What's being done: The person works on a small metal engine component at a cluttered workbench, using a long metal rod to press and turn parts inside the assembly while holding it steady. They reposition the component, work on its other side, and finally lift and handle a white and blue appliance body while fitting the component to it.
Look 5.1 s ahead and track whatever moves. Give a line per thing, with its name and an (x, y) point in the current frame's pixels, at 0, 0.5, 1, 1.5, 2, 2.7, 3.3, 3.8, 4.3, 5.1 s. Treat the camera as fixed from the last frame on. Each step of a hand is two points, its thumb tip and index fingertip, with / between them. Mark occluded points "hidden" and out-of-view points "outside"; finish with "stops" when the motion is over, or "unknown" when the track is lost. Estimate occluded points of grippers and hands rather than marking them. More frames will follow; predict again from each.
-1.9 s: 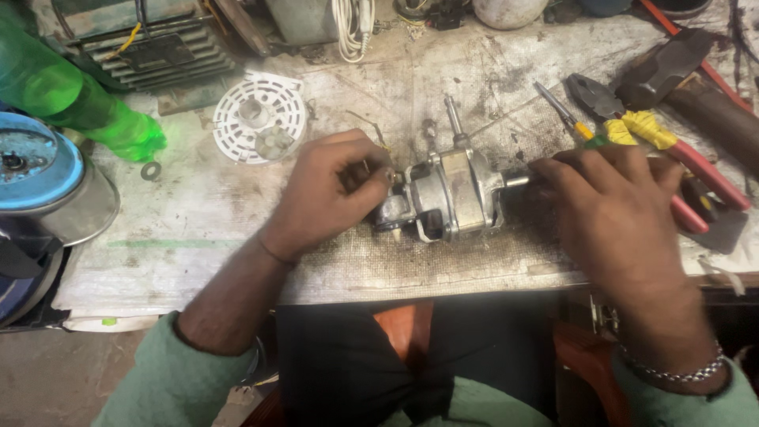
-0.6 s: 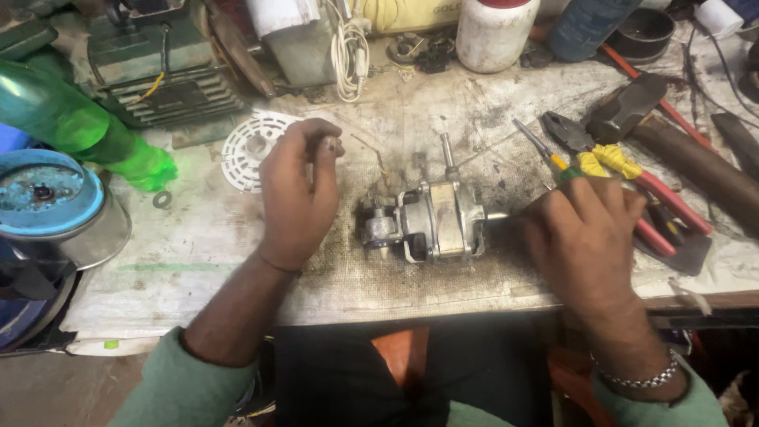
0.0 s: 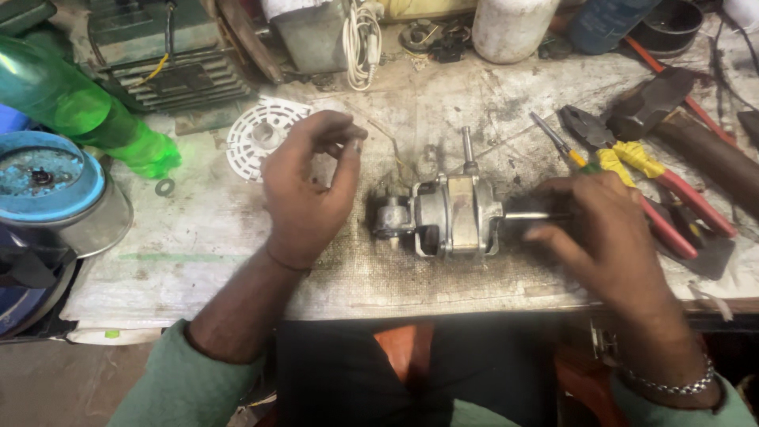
small metal fan motor: (457, 216) (460, 219) (460, 215) (457, 215) (456, 216) (455, 214) (455, 214) (454, 211) (452, 211) (440, 209)
left hand: (352, 144)/(347, 118) (352, 150)/(359, 124) (349, 148)/(359, 123) (358, 141)/(365, 126) (364, 145)/(373, 138) (361, 142)/(364, 134) (302, 129)/(275, 80) (406, 215)/(402, 160) (409, 244)/(427, 162) (396, 233)/(426, 159)
right hand: (529, 233)/(542, 204) (537, 233)/(546, 214) (543, 225)/(541, 210) (537, 232)/(543, 212) (533, 219)/(538, 216) (528, 220)/(533, 214) (529, 229)/(537, 214) (530, 237)/(543, 207) (529, 274)/(540, 240) (528, 272)/(546, 273)

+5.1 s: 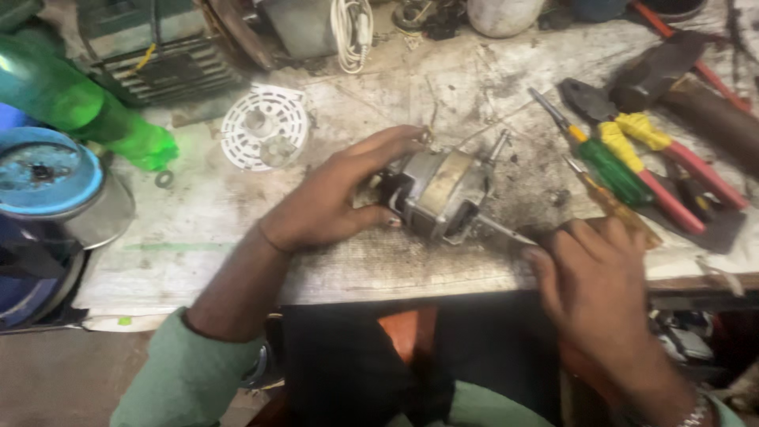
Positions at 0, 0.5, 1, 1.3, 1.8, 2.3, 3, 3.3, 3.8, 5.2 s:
small metal fan motor: (441, 192) (435, 202) (437, 215) (431, 212) (426, 221) (424, 196) (428, 197) (430, 199) stops
small amber-handled screwdriver: (610, 202) (610, 202) (595, 201) (591, 195) (509, 240) (497, 199) (481, 186) (479, 187) (475, 181) (468, 176)
left hand: (397, 219)/(424, 142) (417, 254)/(408, 158) (457, 292)/(486, 155) (470, 238)/(439, 166) (461, 317)/(424, 172) (476, 243)/(414, 140) (477, 244)/(430, 149) (476, 242)/(434, 148) (478, 252)/(443, 153) (470, 248)/(431, 129)
right hand: (534, 254)/(552, 254) (567, 227)/(580, 203) (586, 233)/(595, 202) (570, 241)/(584, 218) (507, 288)/(512, 255) (502, 250)/(500, 219) (491, 248)/(489, 217) (493, 249)/(485, 213) (503, 241)/(486, 207) (495, 226)/(490, 195)

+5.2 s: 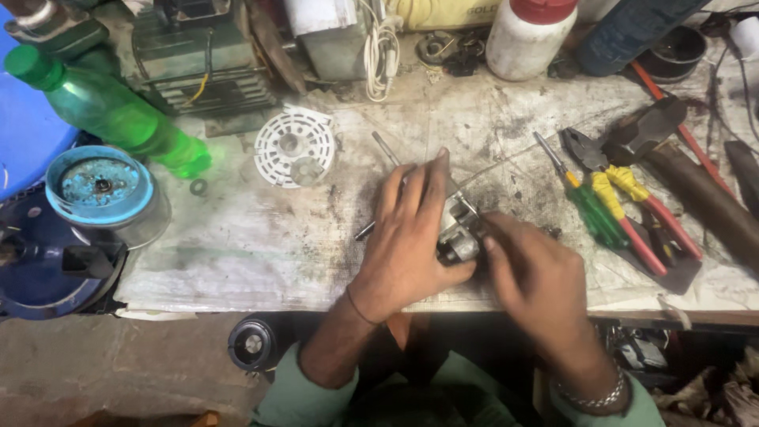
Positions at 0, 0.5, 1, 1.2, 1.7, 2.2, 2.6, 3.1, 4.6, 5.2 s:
small metal fan motor: (439, 211) (439, 208) (446, 203) stops
small amber-handled screwdriver: (480, 221) (512, 238) (533, 230) (517, 245) (496, 256) (485, 256) (485, 258) (470, 262) (461, 257) (471, 263)
left hand: (467, 260)/(442, 153) (477, 266)/(400, 155) (484, 257)/(411, 149) (484, 255)/(408, 149) (484, 255)/(406, 140) (475, 259)/(409, 144) (477, 264)/(410, 148) (467, 270)/(418, 156) stops
right hand: (491, 243)/(489, 215) (501, 246)/(507, 219) (532, 247)/(539, 215) (523, 261)/(525, 233) (509, 275)/(505, 252) (490, 272)/(491, 246) (493, 273)/(493, 247) (479, 279)/(483, 252) (465, 270)/(459, 242) (468, 274)/(473, 252)

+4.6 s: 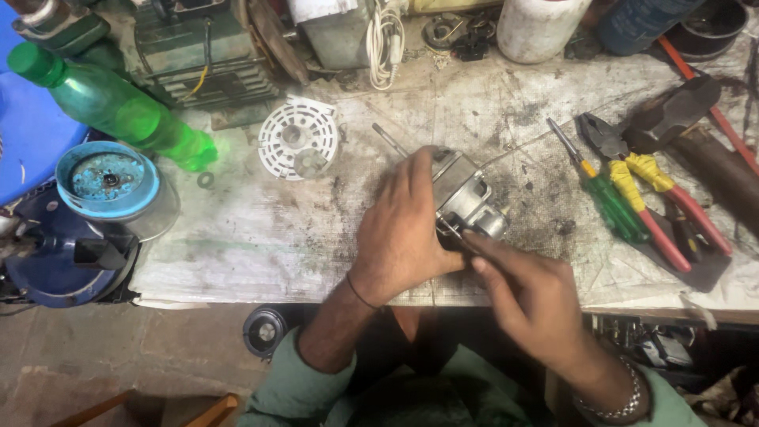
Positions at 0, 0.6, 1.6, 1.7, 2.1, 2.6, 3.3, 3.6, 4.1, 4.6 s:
small amber-handled screwdriver: (471, 249) (481, 256) (479, 248) (478, 248) (505, 229) (520, 202) (613, 222) (533, 245) (502, 256) (503, 260)
left hand: (482, 252)/(427, 147) (480, 258)/(424, 150) (467, 256)/(429, 150) (468, 259)/(425, 142) (397, 231)/(378, 222) (401, 185)/(389, 178) (477, 252)/(451, 133) (488, 246)/(451, 94) (484, 244)/(456, 121) (485, 244)/(456, 122)
right hand: (475, 263)/(469, 234) (478, 266)/(484, 244) (479, 254)/(471, 233) (479, 256)/(475, 231) (478, 259)/(522, 205) (493, 211)/(487, 191) (591, 241)/(614, 218) (518, 253)/(523, 224) (494, 263)/(498, 234) (493, 261)/(499, 235)

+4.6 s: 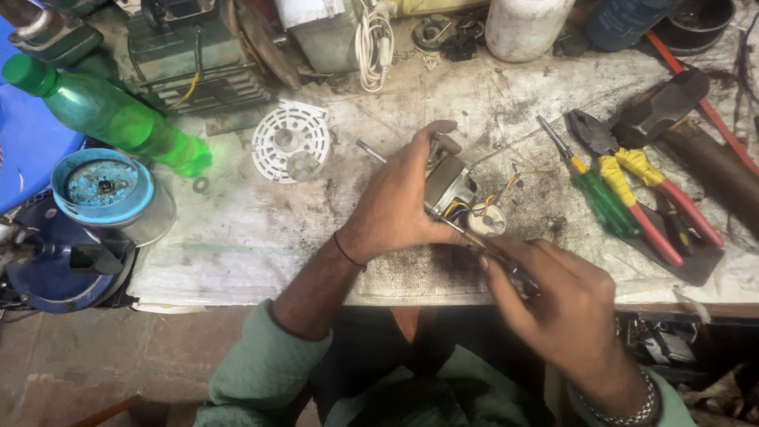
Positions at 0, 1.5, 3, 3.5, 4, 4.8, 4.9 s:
small metal fan motor: (448, 186) (455, 191) (440, 196) (438, 199) (439, 202) (440, 215) (438, 217)
small amber-handled screwdriver: (498, 259) (483, 261) (571, 189) stops
left hand: (481, 244)/(450, 123) (469, 232)/(442, 145) (383, 175)/(392, 167) (384, 169)/(390, 159) (383, 172)/(396, 158) (431, 230)/(407, 187) (423, 222)/(403, 194)
right hand: (489, 261)/(494, 234) (479, 266)/(471, 236) (486, 263)/(516, 201) (475, 266)/(507, 204) (469, 263)/(495, 196) (463, 290)/(487, 194) (472, 292)/(488, 198)

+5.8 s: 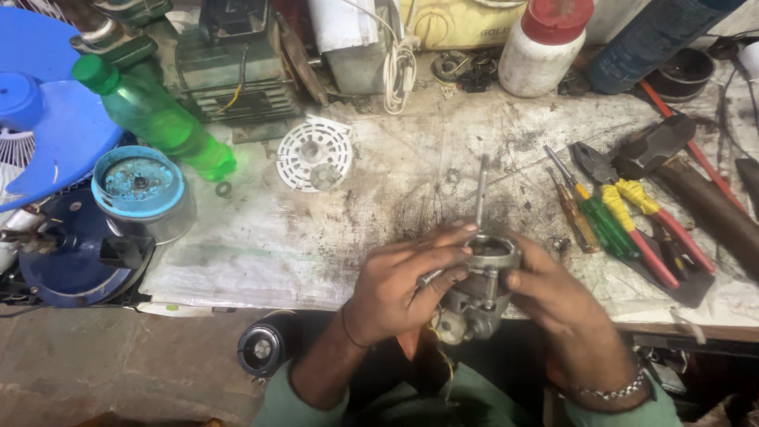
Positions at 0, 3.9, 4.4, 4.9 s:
small metal fan motor: (478, 280) (511, 242) (515, 246) (520, 245)
white and blue fan body with cord: hidden hidden (329, 127) (363, 183)
right hand: (512, 278)/(476, 243) (475, 276)/(545, 207) (479, 278)/(558, 210) (487, 280)/(560, 212)

